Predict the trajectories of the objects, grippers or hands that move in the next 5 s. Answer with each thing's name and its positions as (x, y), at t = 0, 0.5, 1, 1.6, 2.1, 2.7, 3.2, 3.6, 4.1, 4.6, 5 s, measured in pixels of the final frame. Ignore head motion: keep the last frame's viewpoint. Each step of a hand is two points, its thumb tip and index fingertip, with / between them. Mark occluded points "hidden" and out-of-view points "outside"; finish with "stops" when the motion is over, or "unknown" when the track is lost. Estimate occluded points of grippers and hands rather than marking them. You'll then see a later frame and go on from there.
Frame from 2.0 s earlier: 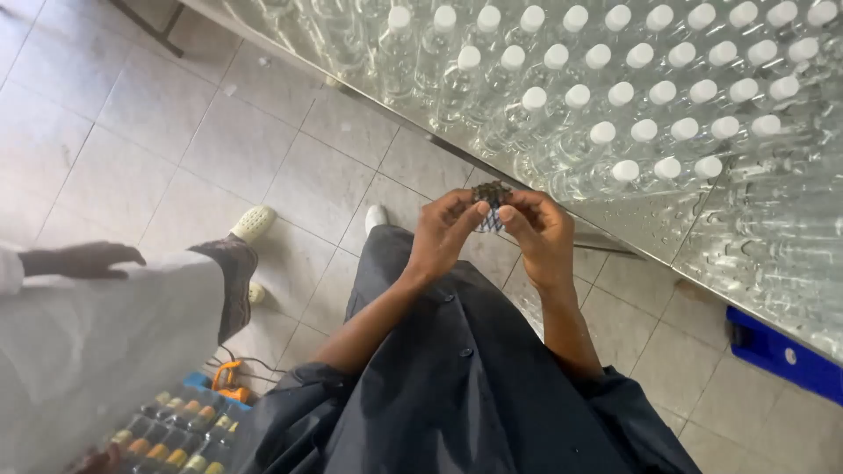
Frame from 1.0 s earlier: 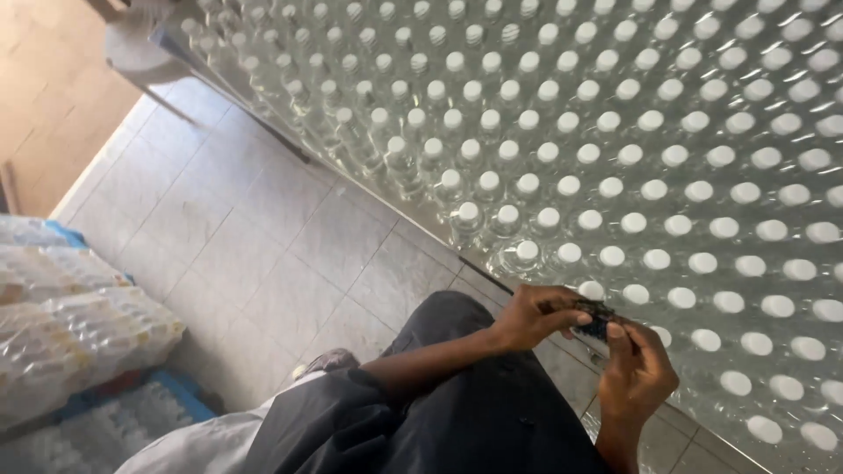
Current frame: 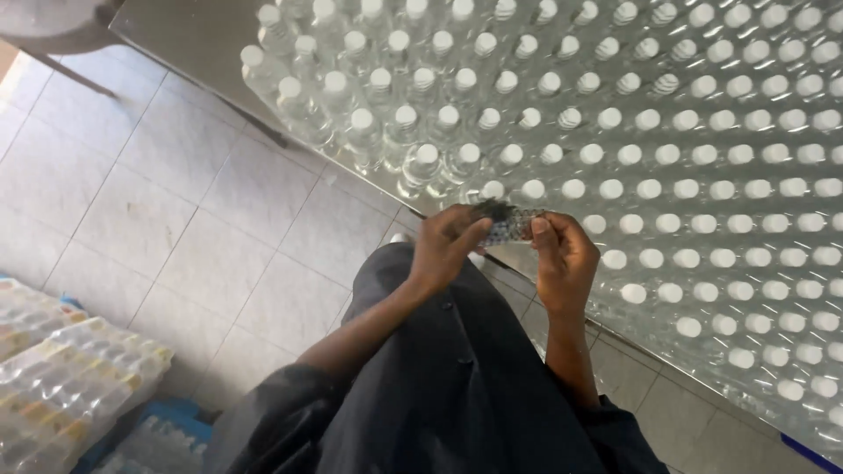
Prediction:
bunch of printed plastic cap seals: (494, 221) (492, 207) (481, 205) (428, 206) (420, 207) (413, 212) (393, 207) (453, 230) (491, 230) (518, 207) (503, 186)
clear printed cap seal: hidden hidden (515, 214) (548, 187) (538, 181) (524, 183) (523, 185) (534, 197) (525, 184) stops
clear printed cap seal: hidden hidden hidden hidden hidden hidden hidden hidden hidden (594, 211) (588, 181)
left hand: (491, 220)/(485, 220) (488, 205)/(488, 206) (476, 203)/(474, 212) (426, 201)/(424, 212) (419, 200)/(417, 213) (407, 206)/(409, 211) (384, 207)/(389, 210) (450, 225)/(449, 226) (489, 226)/(480, 237) (517, 199)/(510, 208) (497, 181)/(484, 200)
right hand: (543, 220)/(535, 224) (515, 204)/(515, 190) (539, 214)/(535, 209) (557, 181)/(556, 190) (547, 171)/(542, 179) (520, 176)/(539, 184) (498, 193)/(534, 173) (512, 202)/(549, 195) (527, 219)/(535, 216) (600, 203)/(602, 209) (596, 171)/(598, 193)

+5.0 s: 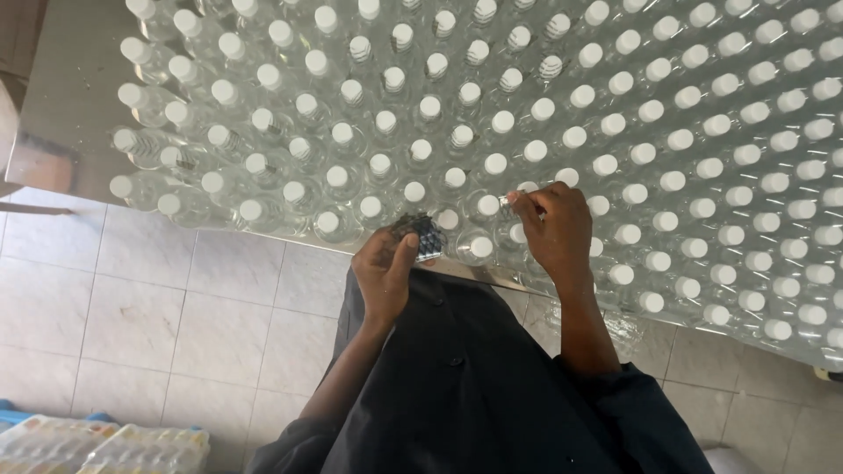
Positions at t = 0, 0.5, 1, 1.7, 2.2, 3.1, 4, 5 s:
bunch of printed plastic cap seals: (421, 236) (394, 193) (370, 198) (430, 220) (439, 196) (420, 191) (417, 185) (430, 189)
clear printed cap seal: (511, 203) (501, 201) (483, 203) (473, 197) hidden hidden hidden hidden
clear printed cap seal: hidden hidden hidden hidden (478, 195) (520, 175) (496, 166) (493, 166)
left hand: (413, 233)/(407, 253) (387, 183)/(386, 198) (362, 192)/(364, 197) (429, 218)/(431, 216) (433, 192)/(433, 190) (412, 187)/(411, 179) (409, 187)/(407, 175) (426, 192)/(424, 181)
right hand: (515, 194)/(524, 212) (512, 191)/(513, 217) (463, 195)/(493, 199) (446, 219)/(449, 218) (494, 182)/(486, 186) (524, 156)/(532, 165) (492, 149)/(504, 163) (471, 167)/(500, 141)

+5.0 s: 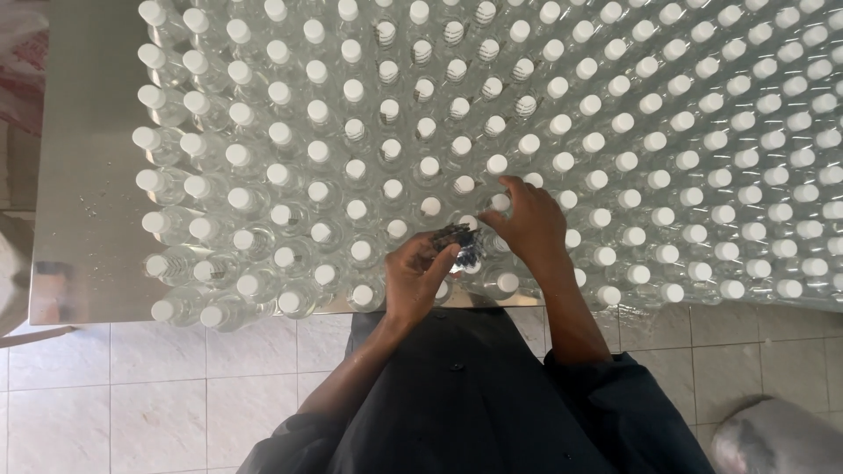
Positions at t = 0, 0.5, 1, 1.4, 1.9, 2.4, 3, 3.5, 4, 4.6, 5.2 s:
bunch of printed plastic cap seals: (458, 245) (464, 246) (449, 242) (441, 239) (445, 237) (447, 238) (455, 236) (471, 238) (460, 229) stops
clear printed cap seal: hidden hidden (519, 169) (505, 164) (498, 169) stops
clear printed cap seal: hidden hidden hidden hidden hidden hidden hidden hidden (538, 204) (582, 165) (578, 155)
left hand: (456, 249)/(451, 239) (469, 246)/(463, 239) (447, 240)/(441, 230) (438, 238)/(433, 230) (445, 239)/(439, 229) (444, 239)/(440, 228) (456, 239)/(450, 228) (479, 241)/(472, 232) (462, 232)/(456, 226) (452, 229)/(445, 224) (451, 228)/(445, 221)
right hand: (484, 213)/(503, 183) (479, 239)/(484, 241) (520, 154)/(529, 171) (513, 152)/(519, 175) (485, 171)/(506, 161) (489, 175)/(502, 150) (490, 210)/(494, 199) (491, 234)/(491, 231) (549, 190)/(543, 194) (591, 157)/(594, 169) (582, 148)/(582, 160)

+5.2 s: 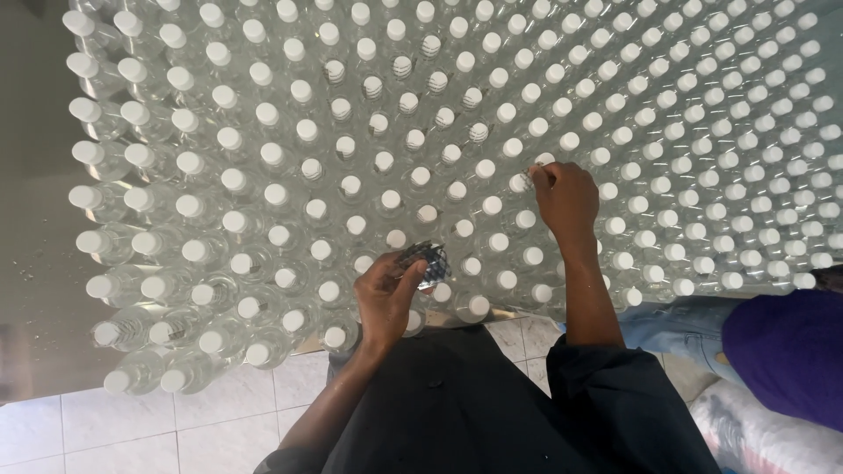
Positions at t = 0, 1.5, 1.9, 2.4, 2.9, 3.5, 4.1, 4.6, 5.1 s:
bunch of printed plastic cap seals: (427, 263) (446, 263) (445, 261) (433, 259) (425, 259) (422, 257) (429, 254) (466, 272) (470, 274)
clear printed cap seal: (536, 176) (521, 185) (521, 185) (521, 185) (521, 185) (521, 185) hidden hidden hidden
clear printed cap seal: hidden hidden hidden (543, 169) (538, 142) (515, 145) hidden hidden (606, 186)
left hand: (423, 263)/(416, 256) (442, 264)/(437, 256) (444, 263)/(439, 254) (435, 261)/(430, 251) (426, 257)/(420, 252) (419, 255)/(413, 247) (420, 254)/(416, 246) (465, 275)/(455, 272) (474, 272)/(460, 278)
right hand: (539, 170)/(541, 180) (497, 220)/(502, 205) (463, 258)/(466, 255) (553, 166)/(554, 170) (546, 134)/(551, 145) (519, 135)/(532, 145) (501, 163)/(514, 139) (478, 270)/(485, 261) (573, 183)/(572, 180)

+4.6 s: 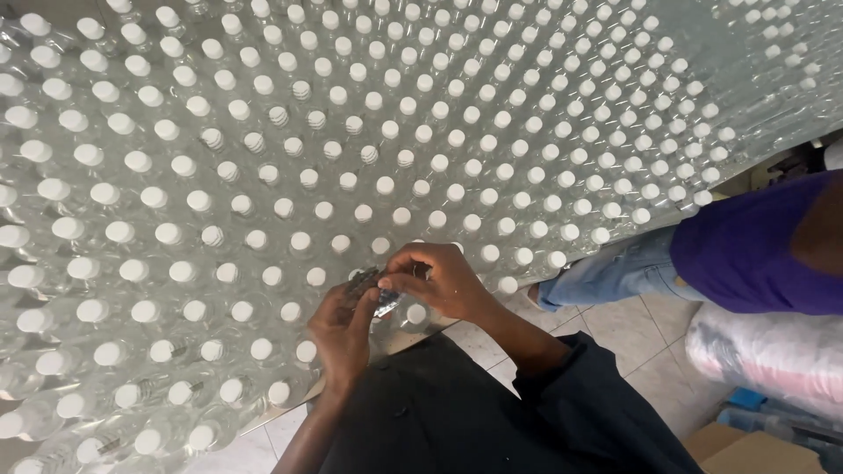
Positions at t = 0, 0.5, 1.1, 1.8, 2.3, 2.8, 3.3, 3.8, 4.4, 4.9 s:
bunch of printed plastic cap seals: (374, 290) (377, 290) (376, 305) (399, 300) (386, 291) (375, 294) (377, 301) (362, 294) (361, 290) (370, 285)
clear printed cap seal: hidden (438, 184) (437, 124) (424, 140) (420, 167) (420, 167) hidden hidden hidden hidden
clear printed cap seal: hidden hidden hidden hidden hidden hidden (398, 292) (483, 195) (459, 193) (454, 195)
left hand: (375, 292)/(366, 293) (380, 287)/(370, 297) (373, 305)/(365, 309) (399, 300)/(385, 299) (387, 291)/(377, 292) (377, 295)/(369, 287) (377, 302)/(371, 300) (356, 296)/(351, 291) (359, 291)/(353, 286) (361, 287)/(356, 282)
right hand: (381, 284)/(387, 273) (444, 178)/(445, 175) (438, 112)/(445, 121) (413, 134)/(434, 126) (418, 172)/(426, 139) (385, 287)/(392, 277) (415, 278)/(411, 278) (487, 180)/(495, 190) (443, 191)/(461, 189) (445, 201)/(465, 189)

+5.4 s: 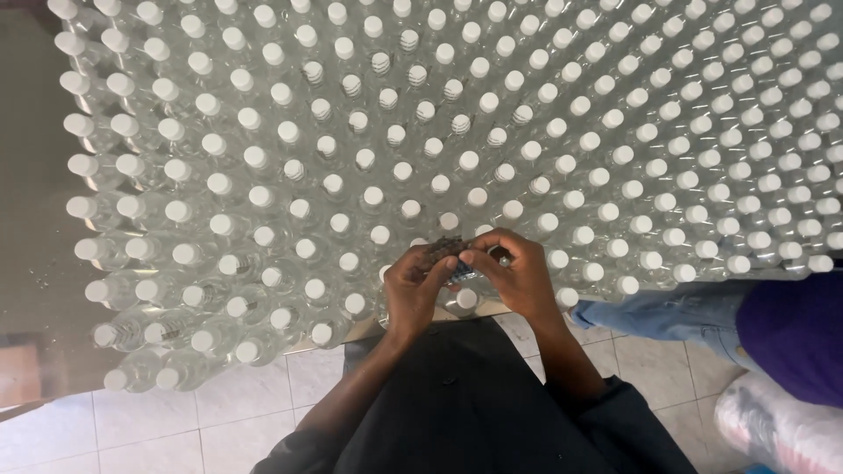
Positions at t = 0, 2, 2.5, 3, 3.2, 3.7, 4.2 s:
bunch of printed plastic cap seals: (453, 258) (441, 276) (387, 265) (405, 257) (448, 281) (468, 256) (458, 248)
left hand: (455, 259)/(449, 253) (434, 282)/(434, 269) (392, 279)/(391, 273) (410, 278)/(411, 261) (441, 282)/(442, 274) (470, 256)/(462, 248) (456, 247)/(451, 238)

